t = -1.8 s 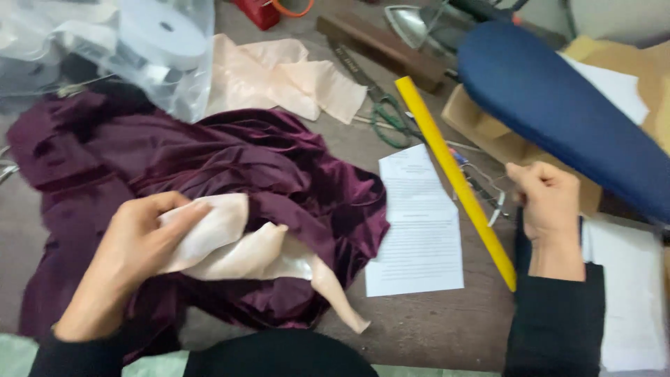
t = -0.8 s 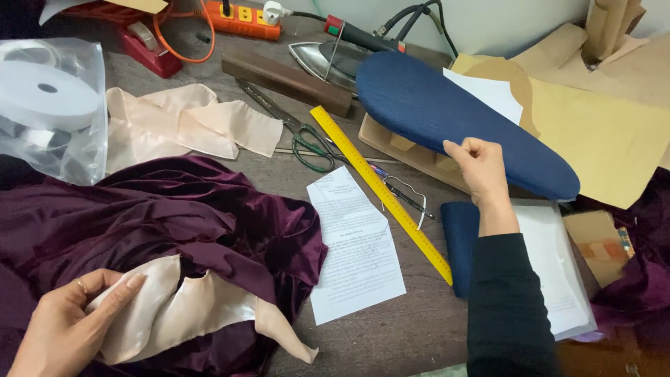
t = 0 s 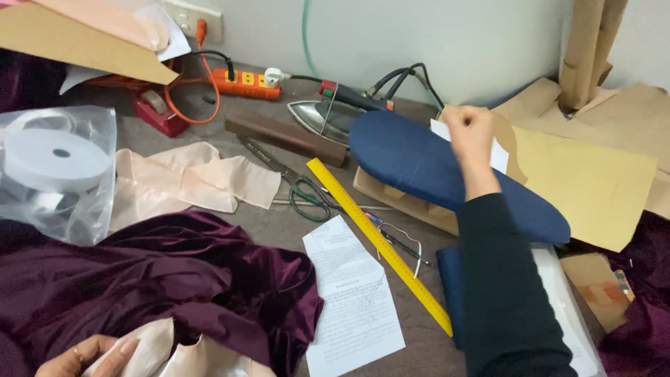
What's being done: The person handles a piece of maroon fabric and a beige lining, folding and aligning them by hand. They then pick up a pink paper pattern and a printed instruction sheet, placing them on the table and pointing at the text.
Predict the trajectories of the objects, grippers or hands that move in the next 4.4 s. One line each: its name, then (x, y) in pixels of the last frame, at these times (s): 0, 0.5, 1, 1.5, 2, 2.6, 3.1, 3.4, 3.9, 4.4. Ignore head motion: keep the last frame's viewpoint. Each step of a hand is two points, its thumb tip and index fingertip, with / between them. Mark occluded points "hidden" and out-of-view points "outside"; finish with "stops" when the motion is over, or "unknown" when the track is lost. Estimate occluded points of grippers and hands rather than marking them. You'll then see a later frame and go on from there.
beige satin lining piece: hidden hidden (187, 358) (187, 362) (186, 361) (185, 360) outside outside outside (236, 320)
needle with thin thread: (445, 121) (429, 154) (422, 165) (432, 164) (445, 158) (445, 172) hidden hidden hidden hidden
right hand: (450, 114)/(467, 129) (445, 145)/(435, 144) (415, 197)/(426, 170) (441, 158)/(443, 154) (462, 161)/(455, 153) (447, 172)/(454, 170) (327, 252)/(326, 255) outside outside (260, 311)/(270, 305)

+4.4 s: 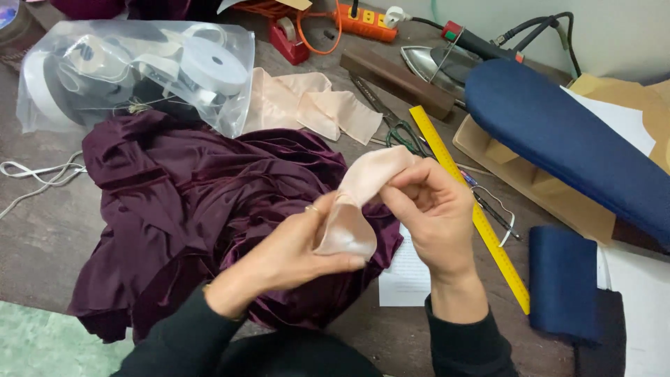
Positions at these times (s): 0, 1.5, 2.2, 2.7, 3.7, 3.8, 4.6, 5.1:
beige satin lining piece: (356, 199) (330, 242) (359, 234) (346, 243) (323, 230) (325, 229) (323, 228) (332, 240)
left hand: (349, 256)/(349, 195) (328, 232)/(333, 208) (339, 268)/(358, 221) (345, 245)/(353, 228) (309, 232)/(321, 199) (317, 229)/(321, 199) (317, 223)/(316, 188) (323, 231)/(326, 204)
right hand: (382, 192)/(393, 188) (373, 234)/(344, 210) (363, 230)/(356, 226) (343, 232)/(353, 235) (328, 221)/(324, 204) (332, 220)/(331, 207) (347, 215)/(341, 201) (338, 238)/(341, 210)

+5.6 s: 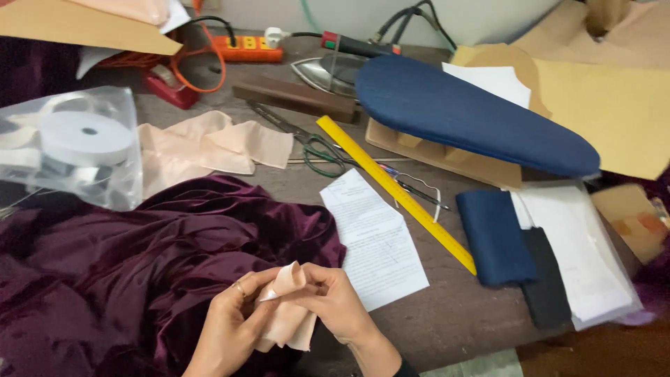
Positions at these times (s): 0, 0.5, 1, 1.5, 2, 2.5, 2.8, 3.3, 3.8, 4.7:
beige satin lining piece: (288, 308) (375, 281) (442, 369) outside (580, 373) (551, 356) (505, 335) (405, 332) (84, 361) outside
left hand: (276, 299)/(287, 272) (272, 302)/(277, 283) (344, 330)/(352, 323) (408, 347)/(410, 341) (577, 359)/(551, 321) (536, 319)/(517, 299) (505, 306)/(476, 279) (394, 310)/(388, 290) (62, 325)/(90, 313) outside
right hand: (282, 295)/(280, 286) (384, 267)/(384, 260) (457, 363)/(450, 363) (523, 375)/(519, 363) (578, 354)/(568, 347) (575, 360)/(562, 356) (558, 332)/(541, 325) (405, 352)/(398, 344) outside outside

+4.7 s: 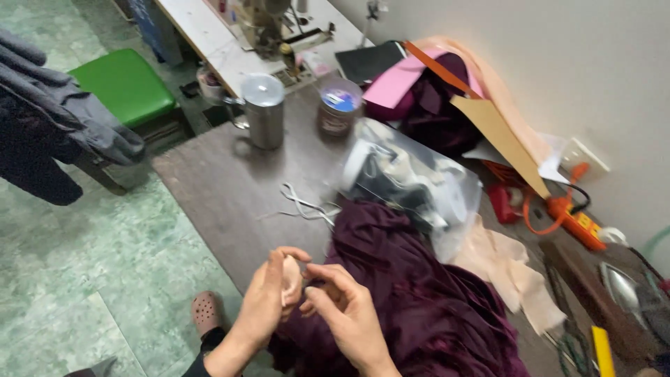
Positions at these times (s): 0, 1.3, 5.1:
beige satin lining piece: (292, 281) (133, 44) hidden
curved pink paper pattern: (398, 81) (398, 81) (342, 39)
left hand: (273, 250)/(308, 262) (142, 50)/(143, 49) (209, 117)/(223, 115)
right hand: (309, 291)/(303, 272) (137, 37)/(140, 38) (349, 82)/(352, 87)

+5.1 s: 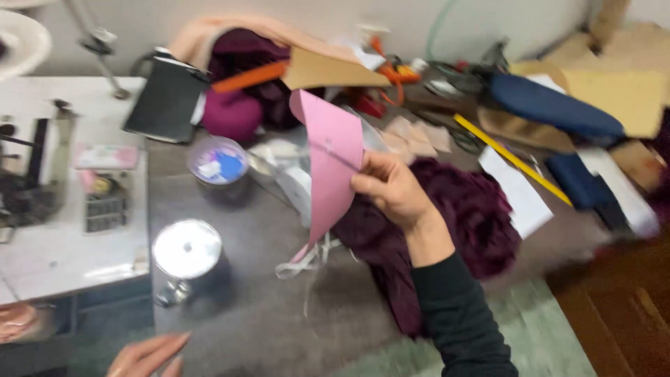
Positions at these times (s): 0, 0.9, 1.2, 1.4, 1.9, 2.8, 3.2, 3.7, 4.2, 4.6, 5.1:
maroon velvet garment: (434, 230) (434, 230) (434, 230) (434, 230) (434, 230) (413, 231) (382, 228) (428, 210) (418, 218) stops
curved pink paper pattern: (331, 162) (627, 305) (640, 238) (629, 199) (531, 190) (520, 184) (504, 182) (504, 182) (481, 182) (483, 180) (473, 185)
printed white paper sheet: (517, 195) (517, 195) (517, 195) (517, 195) (517, 195) (517, 195) (517, 195) (535, 174) (568, 190) (563, 213) (558, 211)
left hand: (177, 358)/(185, 336) (599, 283)/(581, 253) (632, 218)/(626, 185) (621, 183)/(628, 149) (499, 183)/(477, 175) (435, 201)/(431, 184) (410, 196)/(407, 179) (469, 187)/(477, 170) (506, 211)/(502, 192) (513, 202)/(507, 189) (511, 211)/(509, 197)
right hand: (351, 181)/(350, 180) (619, 351)/(608, 343) (635, 279)/(631, 283) (632, 234)/(628, 236) (574, 196)/(568, 189) (558, 208)/(548, 205) (535, 192)/(535, 182) (547, 171)/(548, 168) (571, 178)/(569, 174) (557, 196)/(550, 198) (553, 195)/(551, 199)

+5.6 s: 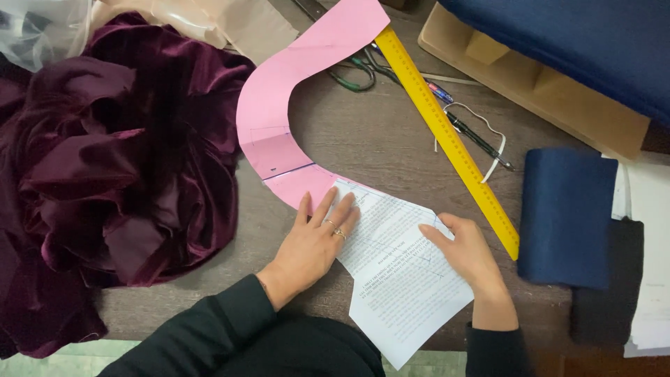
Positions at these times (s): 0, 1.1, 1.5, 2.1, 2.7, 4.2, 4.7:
printed white paper sheet: (400, 262) (383, 246) (378, 245) (375, 242) (378, 242) (371, 241) (371, 242)
left hand: (334, 239)/(353, 213) (334, 241)/(359, 216) (336, 239)/(358, 214) (341, 238)/(355, 210) (341, 236)/(353, 208) (349, 241)/(356, 208) (349, 241)/(353, 208)
right hand: (422, 227)/(424, 235) (415, 221)/(419, 224) (411, 220)/(414, 224) (410, 221)/(414, 225) (419, 223)/(421, 228) stops

